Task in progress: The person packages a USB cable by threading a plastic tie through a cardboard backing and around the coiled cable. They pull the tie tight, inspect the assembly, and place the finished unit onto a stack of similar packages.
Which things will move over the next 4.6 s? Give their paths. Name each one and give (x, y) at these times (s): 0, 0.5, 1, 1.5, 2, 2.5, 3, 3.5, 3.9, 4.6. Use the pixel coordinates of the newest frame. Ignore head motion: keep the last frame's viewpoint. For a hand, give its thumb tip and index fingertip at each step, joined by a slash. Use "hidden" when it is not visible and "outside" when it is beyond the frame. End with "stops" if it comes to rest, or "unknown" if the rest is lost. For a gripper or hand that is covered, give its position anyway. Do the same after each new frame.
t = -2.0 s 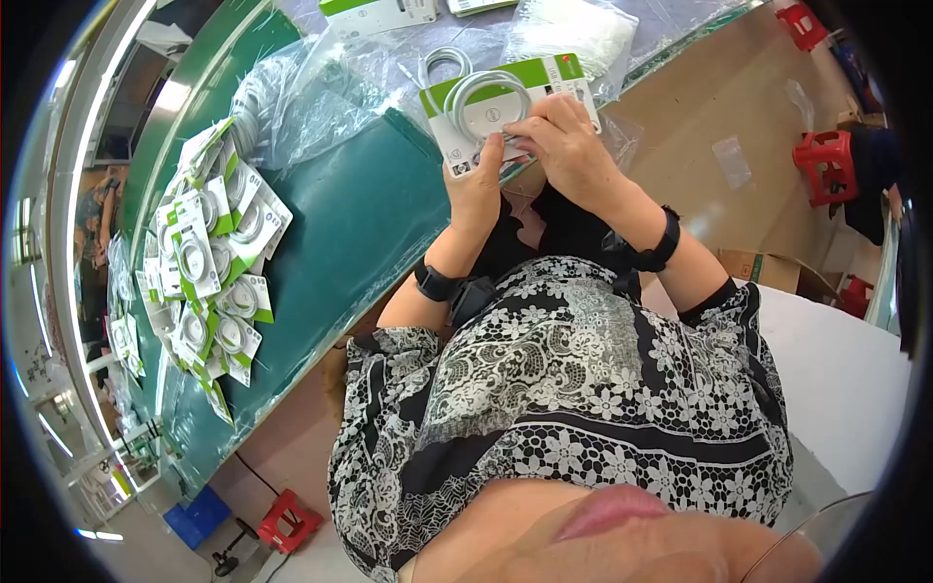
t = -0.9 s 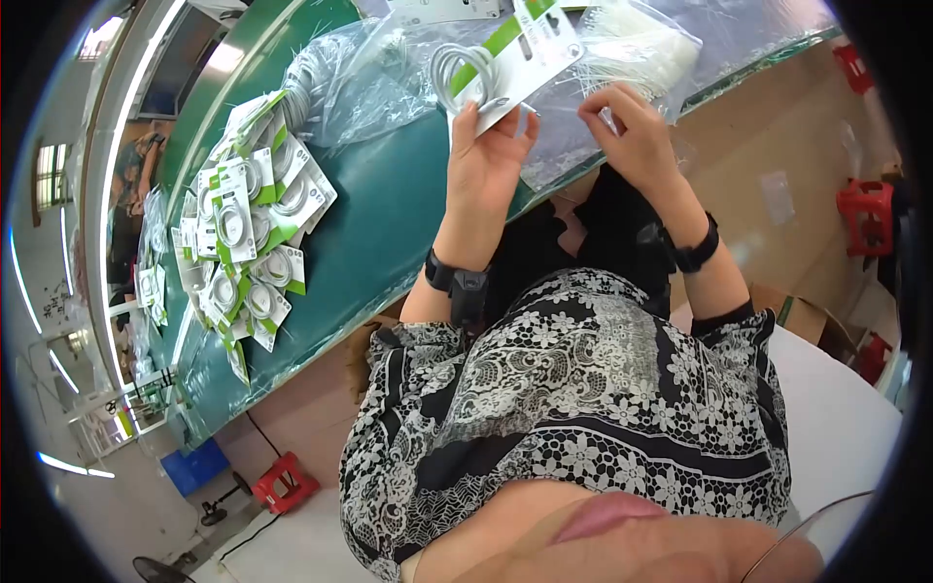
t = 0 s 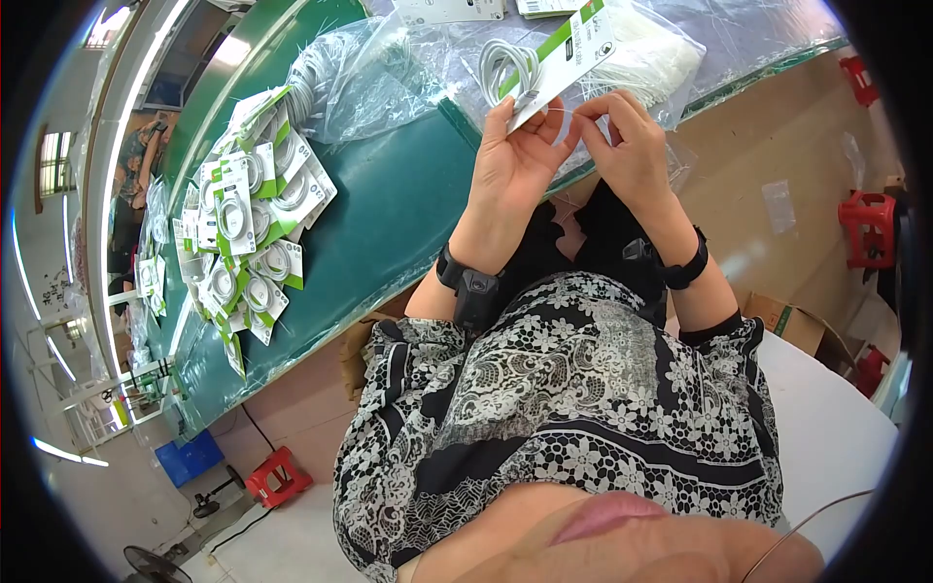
green and white cardboard backing card: (555, 61) (552, 59) (554, 59) (479, 55) (483, 56) (574, 63) (603, 84) (590, 102) (585, 104) (588, 110)
coiled white USB cable: (509, 73) (503, 72) (507, 78) (508, 76) (509, 73) (510, 71) (539, 80) (557, 92) (563, 99) (582, 111)
white plastic zip tie: (560, 111) (563, 112) (561, 119) (531, 122) (528, 124) hidden hidden hidden (615, 178) hidden
left hand: (501, 97)/(525, 88) (502, 95)/(526, 86) (503, 100)/(525, 96) (473, 103)/(481, 100) (473, 106)/(482, 101) (518, 101)/(551, 90) (551, 108)/(576, 100) (564, 131)/(567, 112) (560, 139)/(570, 117) (580, 146)/(578, 131)
right hand: (582, 119)/(586, 114) (586, 121)/(590, 115) (583, 127)/(591, 121) (579, 138)/(577, 136) (572, 138)/(577, 139) (586, 120)/(587, 103) (624, 126)/(625, 104) (598, 142)/(584, 113) (618, 143)/(593, 120) (610, 172)/(608, 159)

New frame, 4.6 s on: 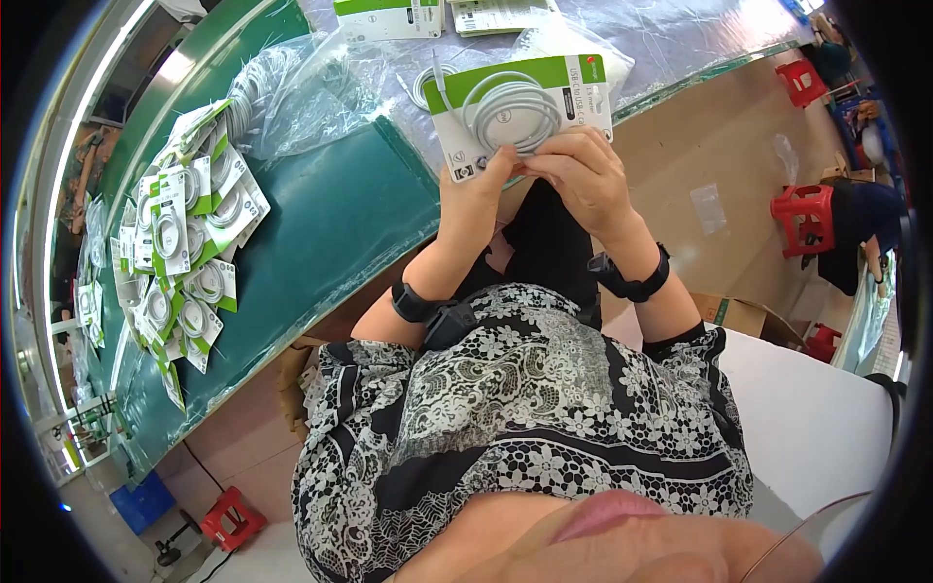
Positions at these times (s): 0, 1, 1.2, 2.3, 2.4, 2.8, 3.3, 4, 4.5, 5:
green and white cardboard backing card: (518, 115) (547, 130) (582, 159) (599, 166) (601, 159) (617, 187) (623, 206) (619, 210) (615, 212) (622, 219)
coiled white USB cable: (512, 115) (559, 127) (607, 179) (628, 214) (631, 210) (644, 240) (647, 261) (647, 269) (643, 275) (641, 297)
left hand: (509, 148)/(508, 135) (522, 163)/(510, 139) (550, 189)/(555, 162) (567, 186)/(571, 156) (574, 182)/(576, 153) (577, 201)/(582, 178) (575, 212)/(588, 191) (572, 217)/(581, 195) (565, 217)/(574, 197) (567, 221)/(581, 202)
right hand: (539, 171)/(536, 158) (551, 166)/(557, 152) (549, 193)/(561, 169) (553, 219)/(554, 186) (568, 186)/(573, 159) (601, 188)/(563, 160) (581, 222)/(545, 174) (571, 237)/(533, 182) (579, 223)/(532, 179) (614, 201)/(552, 174)

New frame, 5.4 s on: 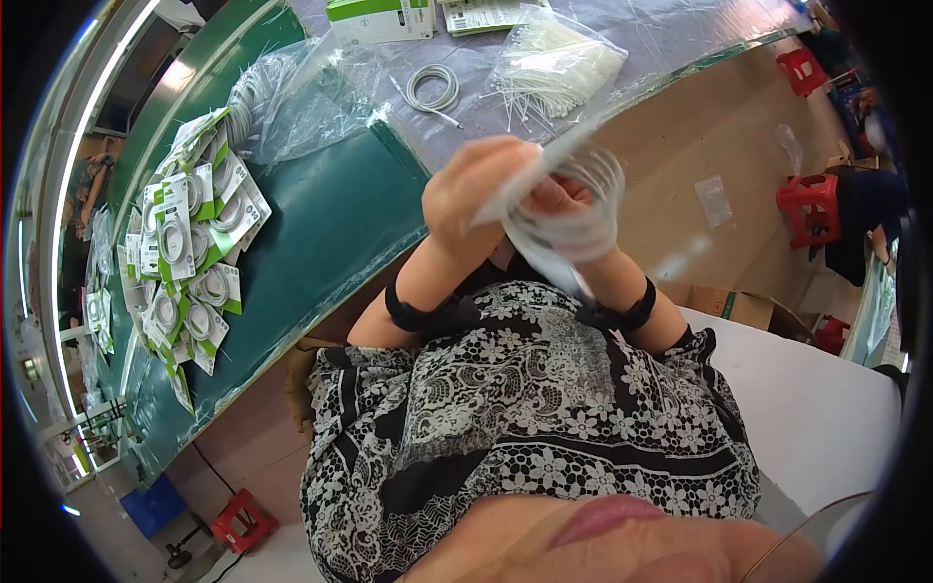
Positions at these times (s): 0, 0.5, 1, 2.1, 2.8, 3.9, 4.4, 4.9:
green and white cardboard backing card: (539, 168) (520, 115) (520, 111) (501, 98) (495, 94) (489, 93) (486, 96) (537, 123)
coiled white USB cable: (564, 201) (507, 117) (515, 121) (511, 120) (499, 108) (492, 112) (502, 116) (557, 136)
white plastic zip tie: hidden (514, 177) (541, 148) (532, 125) hidden (517, 117) hidden hidden
left hand: (538, 192)/(539, 172) (503, 145)/(504, 130) (509, 143)/(510, 123) (507, 139)/(491, 112) (500, 131)/(485, 102) (492, 127)/(473, 102) (494, 129)/(467, 104) (523, 152)/(503, 129)
right hand: (560, 181)/(528, 171) (534, 161)/(533, 155) (553, 144)/(553, 139) (549, 131)/(550, 124) (533, 128)/(525, 112) (536, 131)/(528, 115) (532, 133)/(524, 118) (536, 141)/(534, 126)

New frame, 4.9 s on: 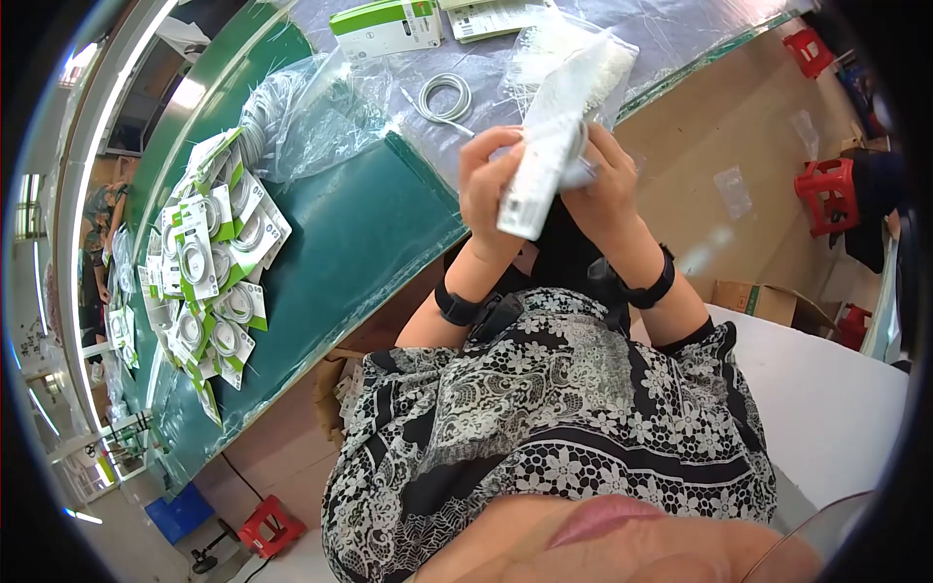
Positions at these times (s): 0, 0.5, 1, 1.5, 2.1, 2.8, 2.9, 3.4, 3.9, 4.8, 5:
green and white cardboard backing card: (554, 134) (587, 161) (585, 160) (484, 110) (535, 130) (525, 133) (504, 125) (482, 116) (499, 120) stops
coiled white USB cable: (574, 147) (648, 235) (648, 232) (496, 128) (520, 152) (512, 156) (495, 147) (483, 134) (500, 135) (502, 138) (507, 139)
white plastic zip tie: hidden hidden hidden hidden (550, 242) (547, 242) (539, 230) (521, 203) (509, 147) hidden hidden
left hand: (542, 165)/(519, 144) (541, 181)/(540, 172) (536, 181)/(535, 173) (495, 147)/(481, 125) (515, 169)/(519, 144) (508, 173)/(509, 147) (497, 163)/(497, 139) (482, 151)/(483, 135) (494, 151)/(490, 137) (495, 152)/(492, 142) (502, 156)/(497, 146)
right hand: (553, 152)/(551, 137) (545, 180)/(551, 151) (558, 167)/(569, 137) (536, 139)/(535, 119) (588, 141)/(550, 111) (566, 135)/(529, 123) (552, 149)/(537, 131) (537, 195)/(527, 199) (524, 155)/(518, 148) (527, 148)/(519, 138) (527, 148)/(519, 138)

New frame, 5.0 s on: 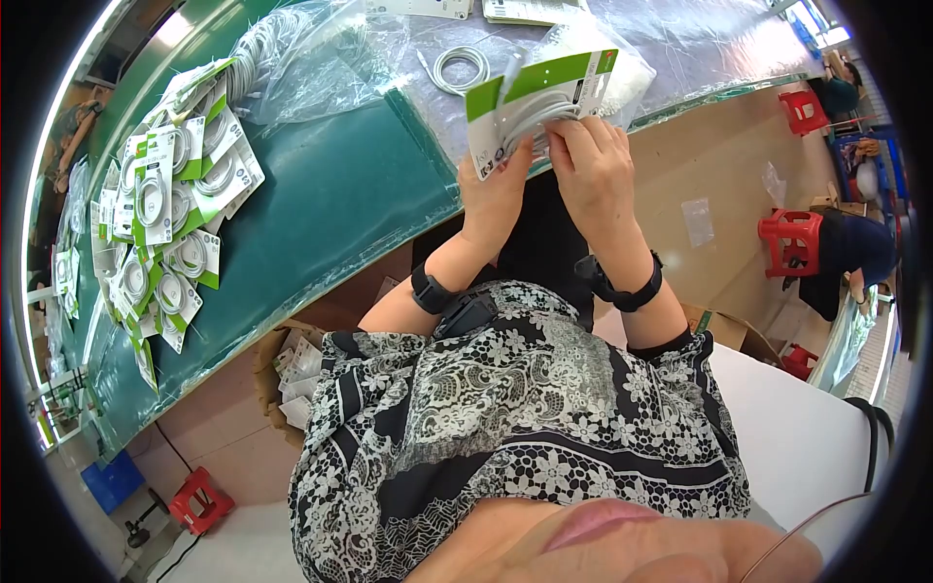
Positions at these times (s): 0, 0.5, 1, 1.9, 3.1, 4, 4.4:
green and white cardboard backing card: (536, 108) (538, 123) (552, 136) (540, 134) (557, 162) (558, 146) (563, 135)
coiled white USB cable: (539, 124) (526, 127) (531, 144) (528, 136) (544, 153) (546, 159) (556, 147)
left hand: (528, 140)/(522, 129) (537, 149)/(528, 131) (533, 163)/(532, 142) (525, 160)/(523, 136) (531, 183)/(536, 166) (507, 144)/(528, 138) (536, 159)/(536, 136)
right hand: (558, 137)/(556, 126) (546, 140)/(548, 132) (545, 171)/(551, 144) (580, 167)/(569, 154) (547, 172)/(545, 160) (623, 167)/(625, 158) (570, 176)/(572, 164)

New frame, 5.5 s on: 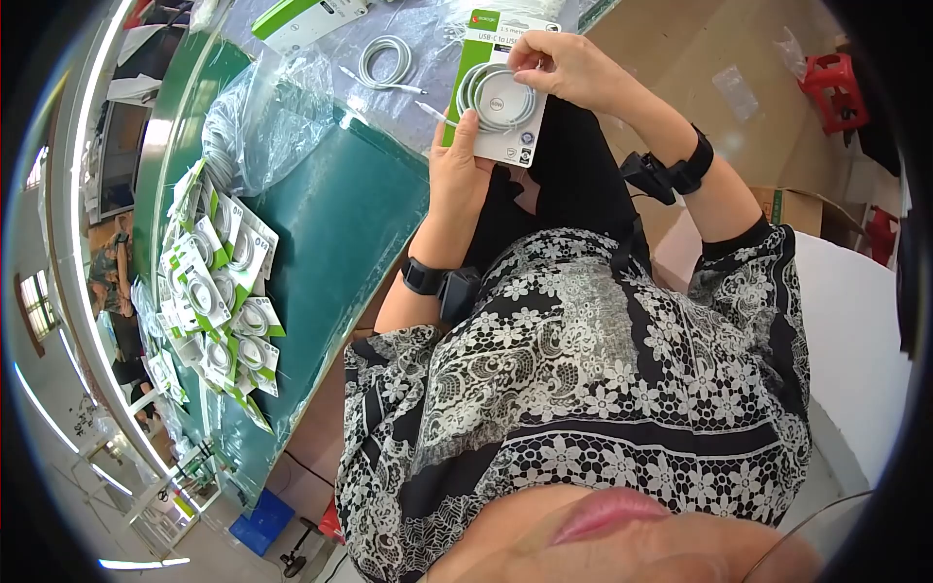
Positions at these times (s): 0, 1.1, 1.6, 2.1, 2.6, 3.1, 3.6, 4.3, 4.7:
green and white cardboard backing card: (500, 90) (507, 120) (518, 163) (517, 163) (516, 163) (526, 169) (538, 157) (501, 114) (483, 120)
coiled white USB cable: (496, 98) (511, 119) (523, 162) (530, 170) (522, 162) (533, 171) (543, 161) (506, 116) (493, 117)
left hand: (469, 111)/(468, 92) (476, 131)/(478, 108) (484, 159)/(492, 140) unknown
right hand: (519, 73)/(526, 69) (534, 92)/(542, 100) (558, 148)/(569, 160) (563, 163)/(579, 173) (550, 142)/(539, 128) (530, 160)/(511, 149) (529, 155)/(519, 142) (501, 158)/(503, 138) (521, 148)/(511, 138)

